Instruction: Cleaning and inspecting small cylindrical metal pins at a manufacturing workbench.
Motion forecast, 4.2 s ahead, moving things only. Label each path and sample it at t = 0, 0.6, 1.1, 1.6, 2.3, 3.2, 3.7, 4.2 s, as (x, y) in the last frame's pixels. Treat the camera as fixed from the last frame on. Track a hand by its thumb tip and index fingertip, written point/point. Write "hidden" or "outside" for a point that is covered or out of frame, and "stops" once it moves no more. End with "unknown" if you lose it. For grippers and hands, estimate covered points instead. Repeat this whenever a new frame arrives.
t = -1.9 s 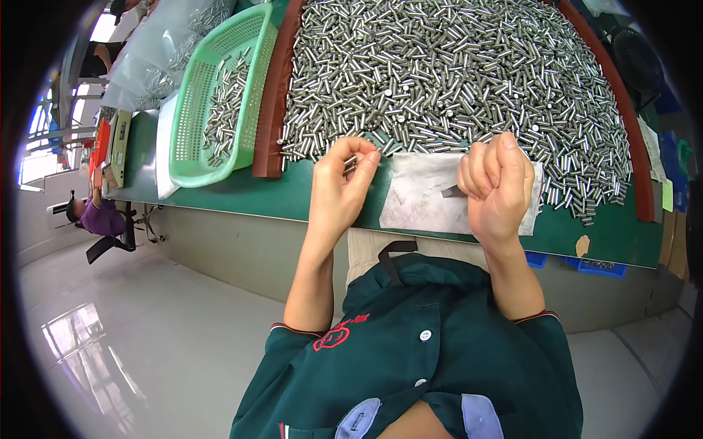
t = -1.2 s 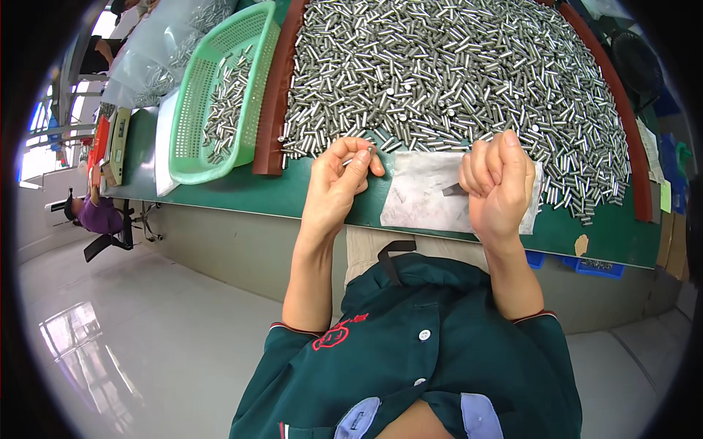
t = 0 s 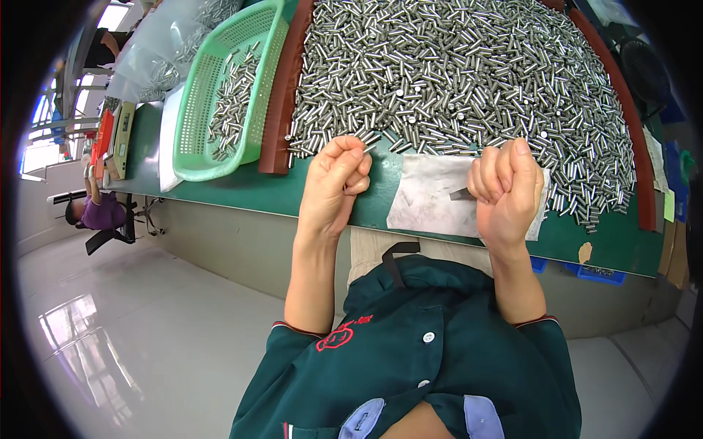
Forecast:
handful of metal pins: (354, 176) (351, 177) (186, 114) (216, 111) hidden hidden hidden hidden
left hand: (355, 150)/(361, 145) (356, 149)/(370, 142) (187, 115)/(195, 107) (207, 112)/(224, 106) (253, 124)/(244, 117) (347, 161)/(349, 149) (360, 168)/(358, 158) (342, 161)/(357, 155)

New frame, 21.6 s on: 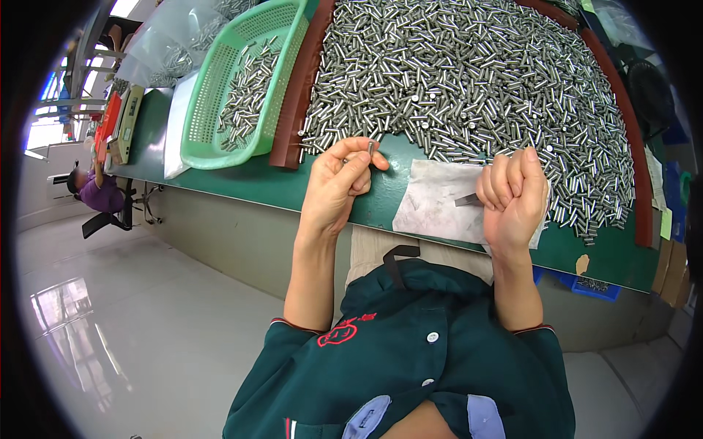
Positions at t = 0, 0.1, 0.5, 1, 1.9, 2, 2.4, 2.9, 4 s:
small metal pin: (370, 149) (370, 151) (402, 165) (447, 199) (447, 200) (447, 200) (447, 196) (410, 172) hidden
left hand: (364, 153)/(372, 146) (363, 152)/(373, 147) (396, 172)/(398, 170) (437, 203)/(433, 199) (437, 203)/(431, 203) (437, 203)/(430, 204) (438, 202)/(431, 202) (400, 172)/(412, 166) (366, 147)/(355, 153)

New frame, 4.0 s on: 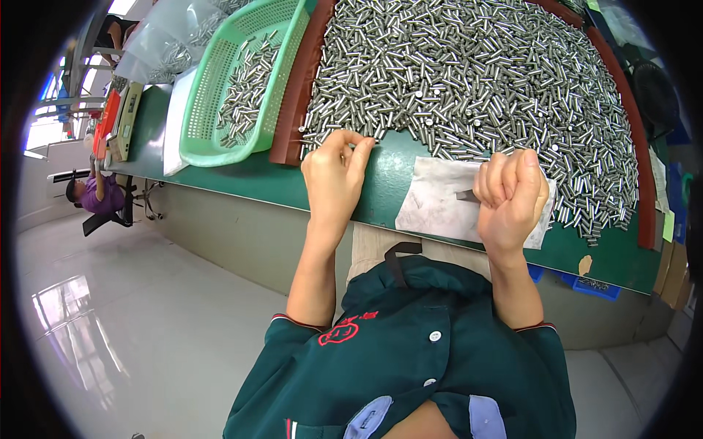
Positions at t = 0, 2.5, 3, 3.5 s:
left hand: (368, 143)/(357, 149) (343, 138)/(337, 132) (379, 154)/(381, 149) (380, 152)/(391, 147)

